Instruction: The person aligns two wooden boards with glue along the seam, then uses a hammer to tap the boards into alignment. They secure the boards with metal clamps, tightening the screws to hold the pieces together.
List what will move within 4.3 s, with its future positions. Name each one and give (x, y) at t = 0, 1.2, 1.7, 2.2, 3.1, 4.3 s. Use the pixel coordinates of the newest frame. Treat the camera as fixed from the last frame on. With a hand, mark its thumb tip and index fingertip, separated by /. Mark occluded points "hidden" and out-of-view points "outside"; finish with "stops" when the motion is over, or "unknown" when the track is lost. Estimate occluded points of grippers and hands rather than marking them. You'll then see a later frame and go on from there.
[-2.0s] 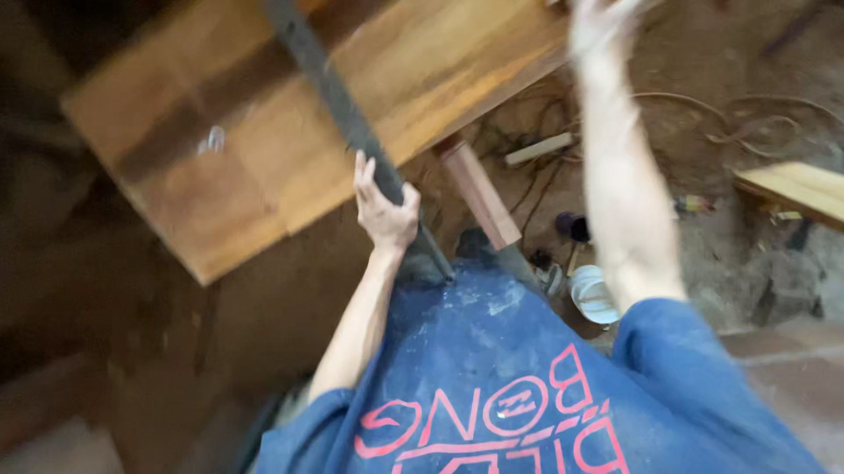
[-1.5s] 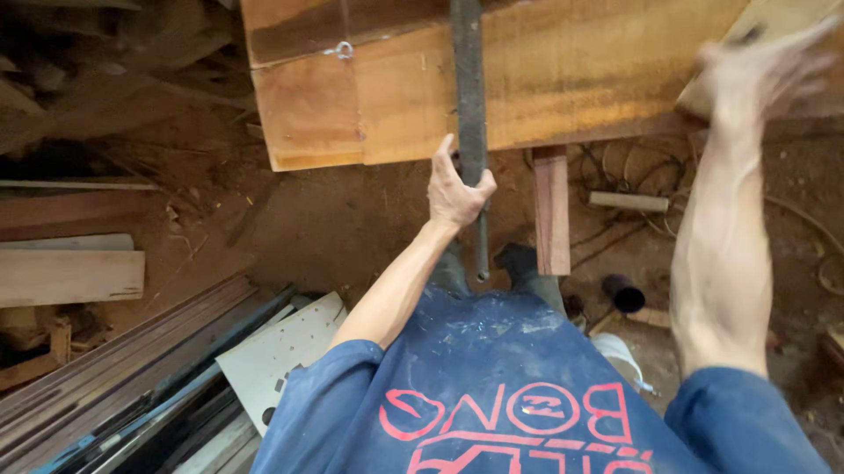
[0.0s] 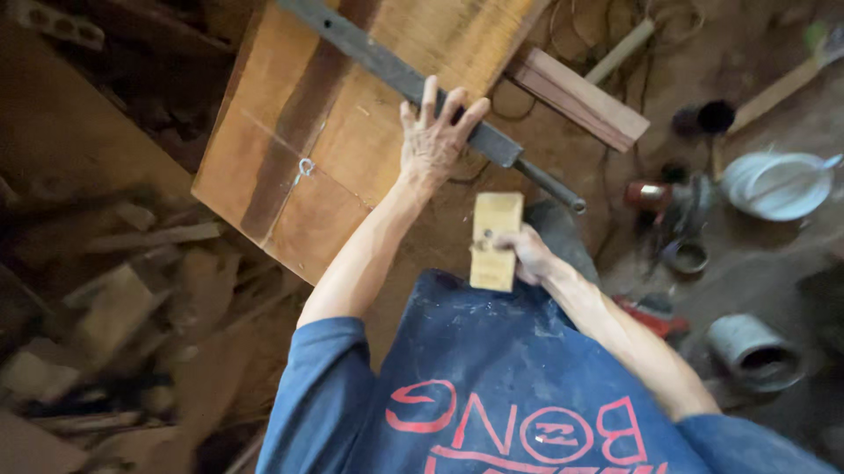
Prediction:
long metal bar clamp: (363, 50) (364, 47) (351, 41) (357, 39) (437, 60) (377, 44)
small pale wood block: (496, 241) (455, 166) (448, 172) hidden hidden (451, 169)
left hand: (463, 139)/(489, 96) (464, 159)/(475, 100) (461, 160)/(477, 102) (465, 160)/(484, 101) (485, 147)/(506, 98) (471, 156)/(482, 101)
right hand: (495, 241)/(480, 229) (441, 173)/(472, 143) (577, 213)/(569, 201) (573, 206)/(582, 185) (597, 202)/(601, 190) (475, 146)/(462, 123)

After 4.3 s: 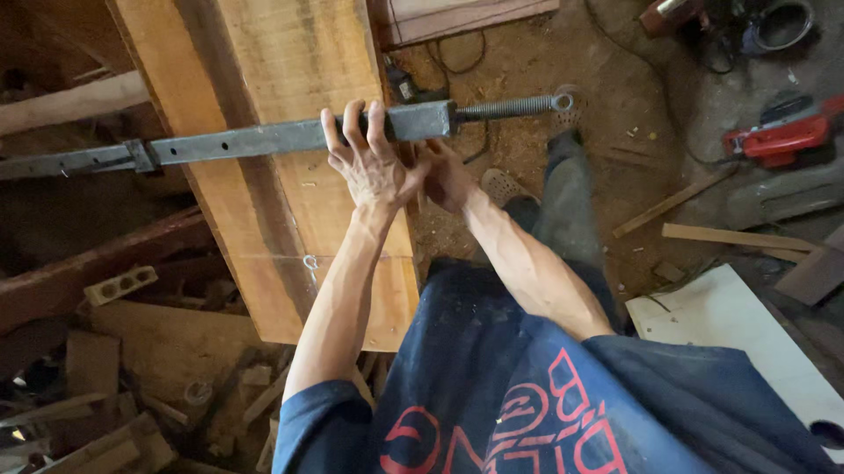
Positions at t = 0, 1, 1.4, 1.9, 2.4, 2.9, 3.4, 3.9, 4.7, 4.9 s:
small pale wood block: (414, 178) (436, 173) (418, 175) (430, 172) (432, 174) (416, 182) (418, 182) (411, 176) (412, 125) (410, 129)
right hand: (424, 137)/(399, 128) (438, 146)/(419, 142) (415, 155)/(390, 135) (436, 162)/(417, 164) (427, 161)/(410, 154) (580, 67)/(566, 85) (565, 87)/(557, 80) (566, 118)/(579, 74) (427, 120)/(409, 119) (427, 125)/(406, 123)

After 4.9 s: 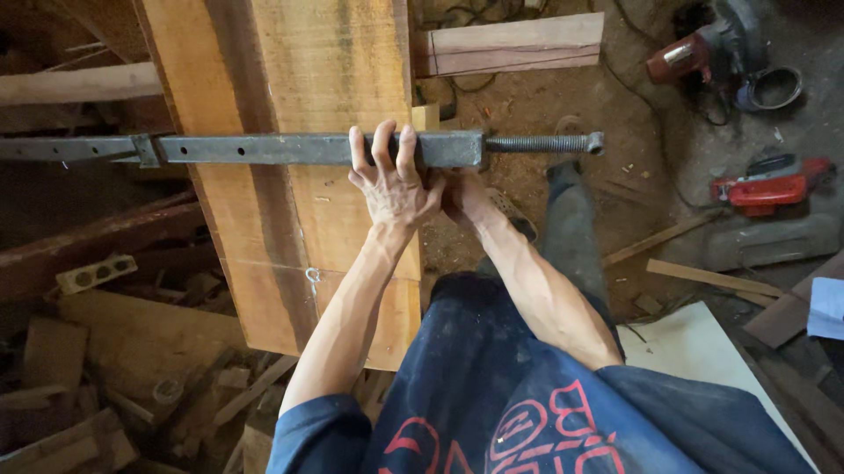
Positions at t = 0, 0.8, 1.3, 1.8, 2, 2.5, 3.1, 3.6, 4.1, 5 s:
right hand: (444, 150)/(422, 145) (592, 133)/(587, 140) (602, 112)/(599, 142) (591, 110)/(588, 136) (565, 139)/(587, 119) (577, 114)/(583, 122) (554, 118)/(565, 120) (560, 125)/(570, 129) (554, 122)/(568, 142) (553, 146)/(561, 146)

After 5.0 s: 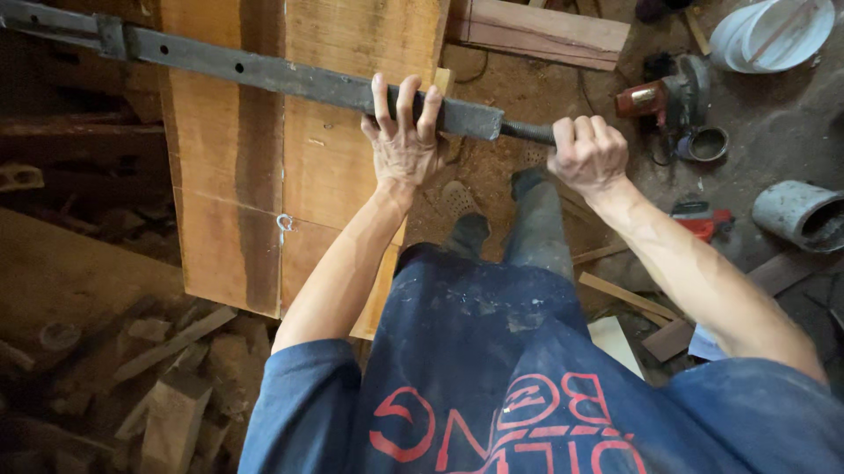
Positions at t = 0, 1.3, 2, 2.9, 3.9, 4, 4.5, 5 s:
long metal bar clamp: (281, 76) (311, 57) (277, 60) (355, 18) stops
small pale wood block: (439, 116) (459, 92) (433, 84) stops
thin metal rod: hidden hidden hidden hidden outside outside outside (764, 77)
left hand: (437, 131)/(434, 88) (448, 138)/(442, 82) (440, 140)/(431, 84) (693, 39)/(681, 38) (602, 40)/(589, 49) (613, 39)/(599, 48) outside (605, 161)/(622, 139)
right hand: (559, 136)/(567, 137) (567, 144)/(568, 130) (569, 158)/(596, 111) (640, 52)/(640, 52) outside outside (740, 16)/(740, 12) (802, 92)/(806, 88)

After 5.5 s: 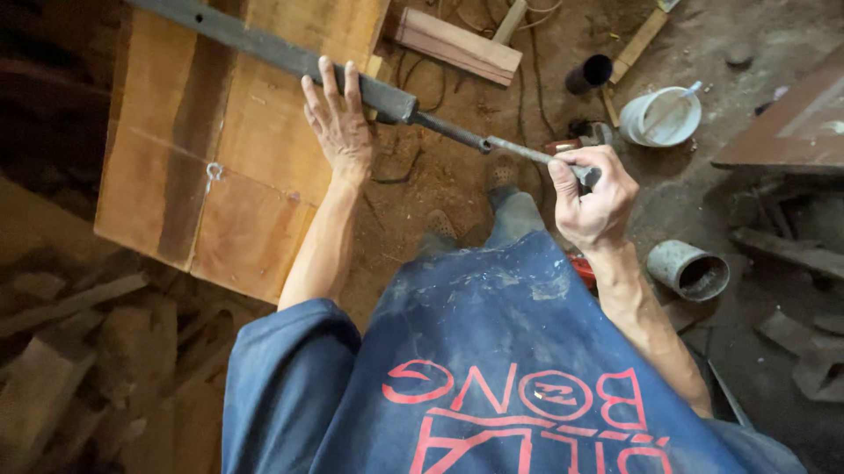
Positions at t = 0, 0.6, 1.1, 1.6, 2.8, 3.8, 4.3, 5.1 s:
long metal bar clamp: (251, 39) (241, 41) (231, 43) (236, 36) (236, 38) (240, 45) (276, 37) (257, 44)
thin metal rod: (534, 155) (515, 122) (498, 139) (480, 164) (474, 136) (498, 115) (526, 64) (486, 182)
left hand: (362, 111)/(349, 61) (364, 105)/(354, 58) (361, 114)/(391, 63) (366, 112)/(400, 68) (368, 95)/(395, 70) (379, 87)/(393, 70) (412, 131)/(431, 87) (442, 106)/(435, 96)
right hand: (555, 157)/(571, 154) (503, 119)/(521, 115) (476, 146)/(486, 131) (456, 166)/(459, 170) (475, 171)/(473, 148) (529, 45)/(526, 59) (484, 140)/(487, 131) (445, 229)/(450, 218)

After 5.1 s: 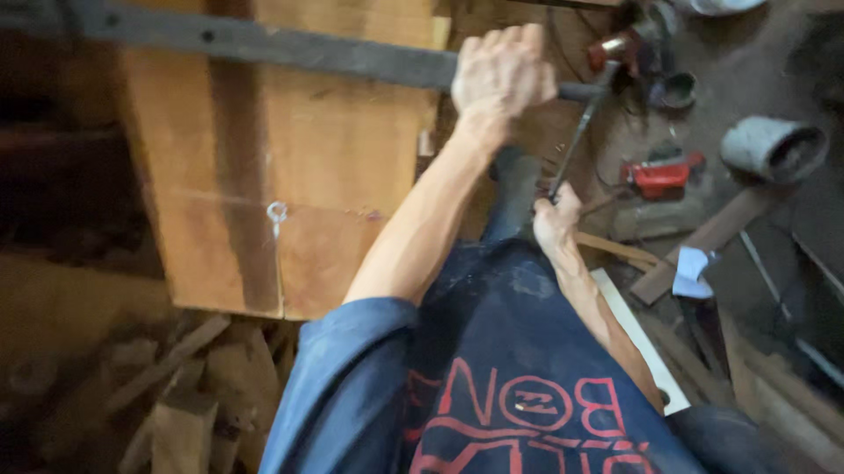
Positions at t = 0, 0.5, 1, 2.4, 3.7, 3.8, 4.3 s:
thin metal rod: (580, 132) (600, 159) (601, 149) hidden (582, 127) (575, 137) (556, 150)
left hand: (537, 63)/(526, 51) (532, 67)/(525, 55) (537, 65)/(526, 58) (530, 78)/(522, 63) (540, 70)/(527, 56) stops
right hand: (540, 198)/(542, 184) (593, 230)/(617, 170) (624, 193)/(623, 177) unknown

